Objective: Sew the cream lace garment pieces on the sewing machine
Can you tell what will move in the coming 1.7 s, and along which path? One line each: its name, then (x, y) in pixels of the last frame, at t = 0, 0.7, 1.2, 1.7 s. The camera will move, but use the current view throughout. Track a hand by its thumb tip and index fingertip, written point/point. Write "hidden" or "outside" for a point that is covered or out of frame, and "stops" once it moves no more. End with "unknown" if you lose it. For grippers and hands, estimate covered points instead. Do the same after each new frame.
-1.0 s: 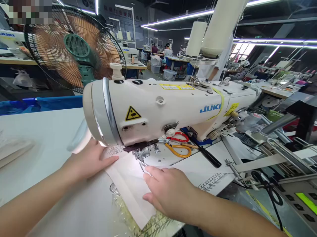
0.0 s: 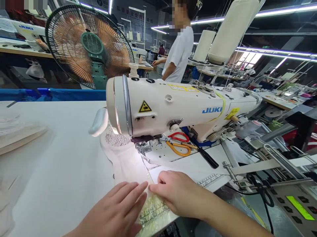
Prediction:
cream lace garment piece: (126, 163) (126, 157) (124, 151) (123, 145)
left hand: (139, 216)/(149, 201) (130, 201)/(143, 191) (125, 179)/(139, 176) (119, 165)/(136, 166)
right hand: (162, 197)/(153, 194) (159, 189)/(152, 188) (154, 178)/(147, 176) (151, 179)/(139, 159)

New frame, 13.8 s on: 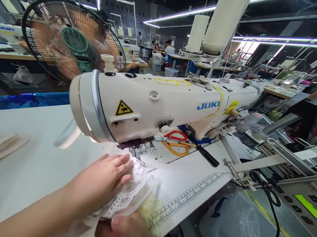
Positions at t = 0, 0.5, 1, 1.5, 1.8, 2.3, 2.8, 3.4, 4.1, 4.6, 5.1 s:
cream lace garment piece: (126, 191) (120, 191) (114, 190) (104, 174) (100, 166) (88, 168) (75, 187) (90, 195) (108, 204) (115, 204) (117, 200)

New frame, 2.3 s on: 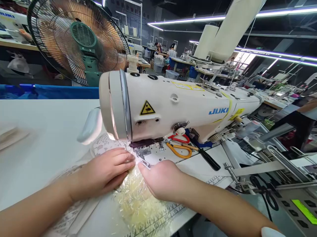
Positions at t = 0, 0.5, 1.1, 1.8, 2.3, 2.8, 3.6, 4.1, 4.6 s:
cream lace garment piece: (94, 165) (80, 184) (95, 193) (113, 203) (120, 203) (121, 199) (123, 191) (125, 185) (122, 180)
left hand: (125, 169)/(137, 168) (122, 156)/(133, 154) unknown
right hand: (152, 186)/(139, 163) (152, 188)/(138, 162) (148, 205)/(141, 191) (123, 214)/(130, 218) (138, 202)/(147, 210) (137, 194)/(147, 199) (137, 189)/(140, 188) (143, 188)/(145, 184) (137, 180)/(137, 160)

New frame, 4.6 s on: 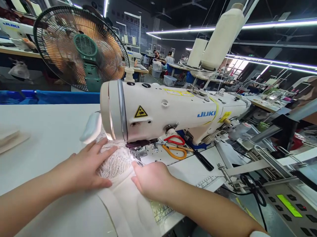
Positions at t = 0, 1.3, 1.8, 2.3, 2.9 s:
cream lace garment piece: (119, 181) (120, 175) (121, 173) (118, 164) (116, 159)
right hand: (134, 180)/(134, 162) (128, 185)/(132, 165) (129, 186)/(133, 166) (144, 191)/(147, 187) (147, 205)/(146, 194)

